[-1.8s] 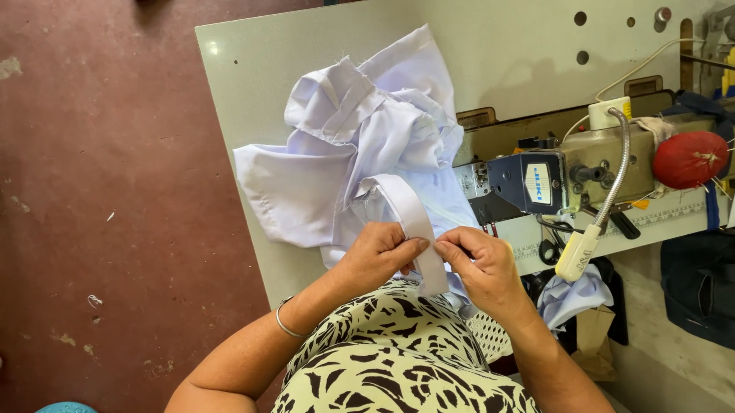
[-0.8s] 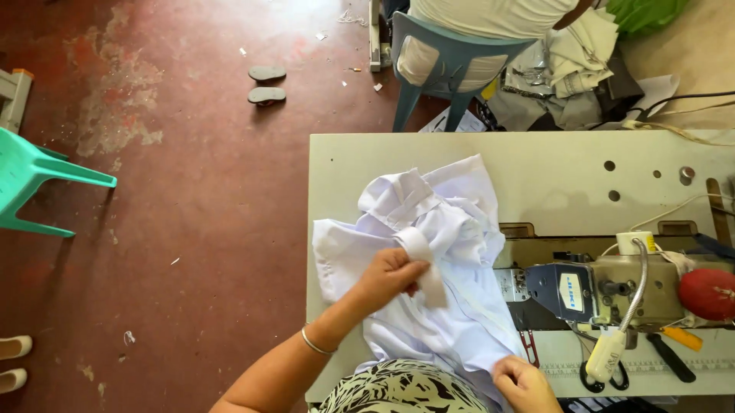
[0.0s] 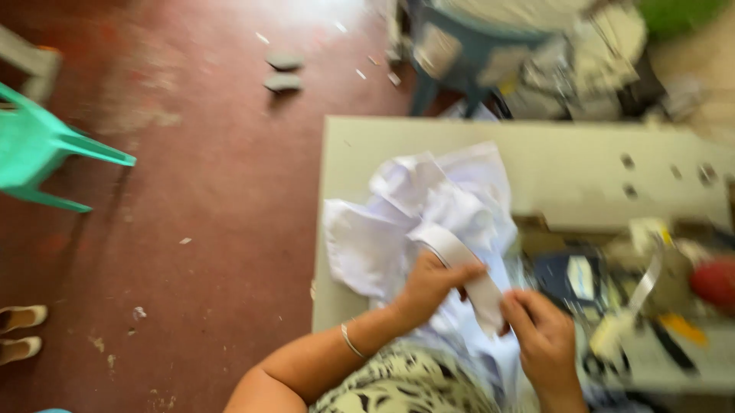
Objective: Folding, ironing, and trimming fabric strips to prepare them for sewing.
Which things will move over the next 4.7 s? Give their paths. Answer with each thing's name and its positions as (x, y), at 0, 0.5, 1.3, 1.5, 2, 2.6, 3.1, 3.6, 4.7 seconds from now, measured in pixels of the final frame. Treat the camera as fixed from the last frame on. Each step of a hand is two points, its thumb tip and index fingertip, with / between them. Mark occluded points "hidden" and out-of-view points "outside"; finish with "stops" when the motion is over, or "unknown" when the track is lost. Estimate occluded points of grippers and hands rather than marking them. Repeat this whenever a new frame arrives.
white fabric collar strip: (455, 254) (459, 259) (472, 250) (472, 251) (464, 245) (489, 268) (513, 300) (562, 292) (502, 290)
left hand: (483, 267)/(473, 275) (483, 287)/(483, 283) (485, 292)/(458, 298) (481, 296)/(453, 296) (475, 287)/(461, 289) (514, 317)/(510, 329) (492, 294)/(512, 279) (519, 284)/(522, 277) (491, 260)/(503, 262)
right hand: (505, 299)/(498, 310) (537, 291)/(519, 293) (503, 299)/(500, 294) (507, 306)/(498, 310) (501, 313)/(493, 321) (531, 321)/(528, 314) (543, 336)/(531, 321) (524, 317)/(558, 285) (530, 275)/(513, 280)

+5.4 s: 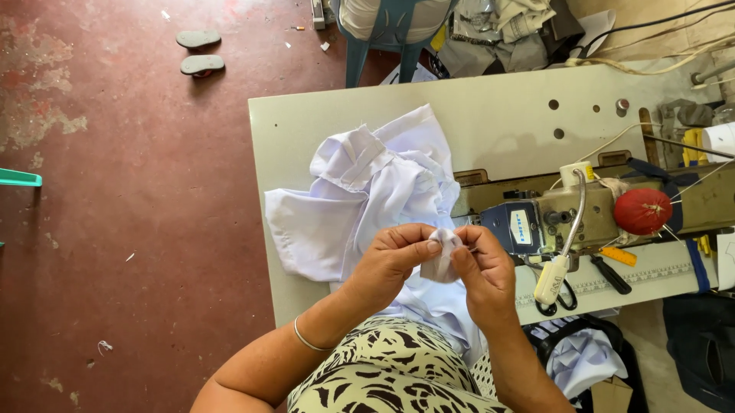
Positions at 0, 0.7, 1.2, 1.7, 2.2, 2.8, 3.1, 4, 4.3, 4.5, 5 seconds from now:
white fabric collar strip: (442, 255) (443, 239) (446, 248) (432, 242) (422, 239) (404, 235) (407, 233) (409, 230) (408, 234) (422, 254) (412, 252)
left hand: (438, 245)/(444, 245) (434, 237)/(444, 240) (458, 227)/(446, 230) (438, 211)/(435, 214) (407, 223)/(392, 202) (419, 248)/(419, 241) (418, 249)/(420, 248) (424, 251)/(425, 242) (417, 247)/(418, 241) (406, 233)/(402, 230) (424, 267)/(420, 258)
right hand: (463, 239)/(449, 245) (449, 243)/(458, 240) (453, 232)/(461, 228) (441, 242)/(433, 246) (451, 249)/(437, 243) (445, 247)/(437, 247) (426, 259)/(426, 251) (431, 263)/(431, 254) (441, 264)/(438, 263) (449, 260)/(446, 257) (431, 279)/(432, 256)

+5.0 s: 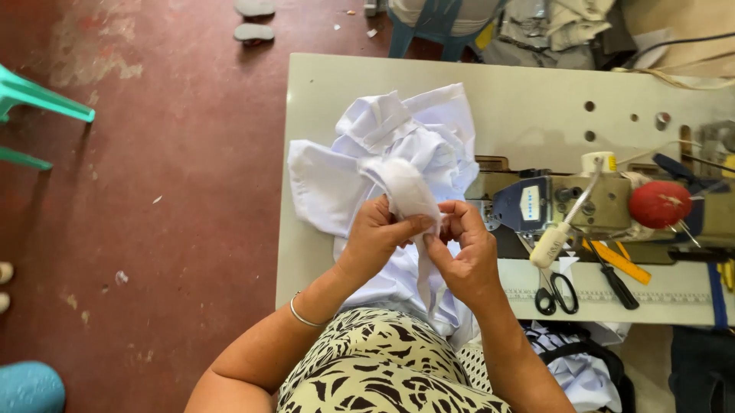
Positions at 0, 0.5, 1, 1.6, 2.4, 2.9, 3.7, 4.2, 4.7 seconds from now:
white fabric collar strip: (418, 206) (324, 244) (92, 312) (83, 324) (297, 289) (396, 259) (463, 218) (470, 207) (468, 190)
left hand: (426, 223)/(424, 215) (322, 231)/(316, 226) (119, 308)/(108, 298) (125, 324)/(125, 315) (314, 315)/(307, 314) (389, 285)/(372, 300) (459, 217)/(463, 215) (472, 215)/(474, 209) (475, 208)/(477, 205)
right hand: (431, 234)/(436, 213) (339, 243)/(329, 239) (138, 317)/(137, 309) (97, 339)/(99, 318) (326, 282)/(323, 295) (406, 314)/(422, 279) (485, 225)/(470, 240) (493, 223)/(480, 235) (486, 210)/(485, 208)

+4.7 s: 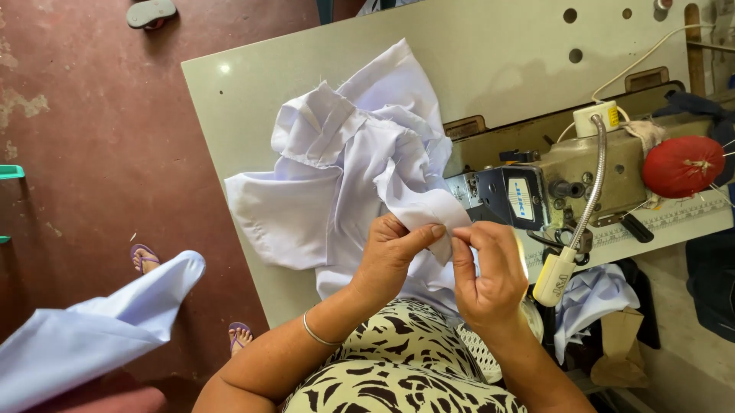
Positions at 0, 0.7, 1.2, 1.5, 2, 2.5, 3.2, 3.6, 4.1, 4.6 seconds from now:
white fabric collar strip: (434, 210) (420, 201) (434, 202) (433, 202) (432, 203) (426, 201) (424, 208) (408, 204) (394, 213) (407, 215)
left hand: (447, 229)/(448, 224) (436, 216)/(437, 232) (444, 216)/(445, 220) (442, 219)/(445, 224) (441, 227)/(446, 229) (442, 217)/(447, 211) (435, 231)/(440, 225) (425, 227)/(431, 237) (423, 227)/(413, 253) (429, 228)/(431, 233)
right hand: (460, 235)/(458, 231) (456, 217)/(455, 218) (469, 227)/(468, 226) (467, 223)/(463, 224) (470, 214)/(465, 233) (468, 216)/(458, 229) (459, 235)/(456, 235) (439, 226)/(440, 214) (442, 228)/(436, 228) (444, 235)/(437, 242)

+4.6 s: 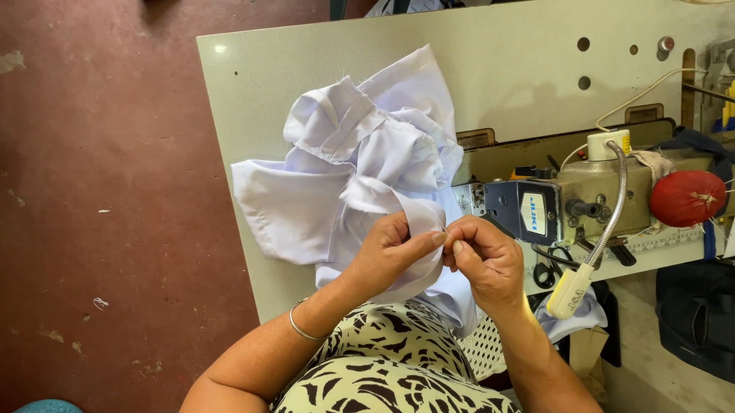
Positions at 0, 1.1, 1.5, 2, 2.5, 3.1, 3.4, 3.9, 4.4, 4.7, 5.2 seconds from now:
white fabric collar strip: (423, 219) (420, 192) (411, 181) (426, 214) (411, 191) (407, 183) (428, 197) (432, 250) (330, 307) outside outside
left hand: (444, 234)/(445, 239) (414, 198)/(419, 200) (396, 176)/(404, 172) (440, 238)/(436, 232) (439, 212)/(440, 218) (392, 172)/(400, 160) (415, 190)/(424, 182) (439, 270)/(442, 255) (317, 360)/(321, 335) outside outside
right hand: (458, 242)/(449, 248) (465, 262)/(456, 266) (443, 259)/(437, 255) (456, 275)/(443, 275) (455, 236)/(447, 240) (479, 290)/(474, 287) (484, 273)/(468, 248) (470, 271)/(464, 271) (361, 305)/(372, 309) outside outside

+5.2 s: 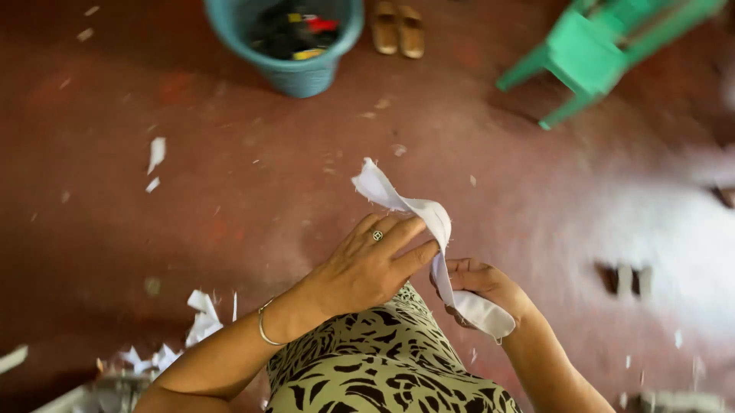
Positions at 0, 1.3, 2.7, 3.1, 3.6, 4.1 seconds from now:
white fabric collar strip: (436, 225) outside outside outside outside outside
left hand: (415, 247)/(435, 241) outside outside outside outside outside
right hand: (443, 279)/(436, 283) outside outside outside outside outside

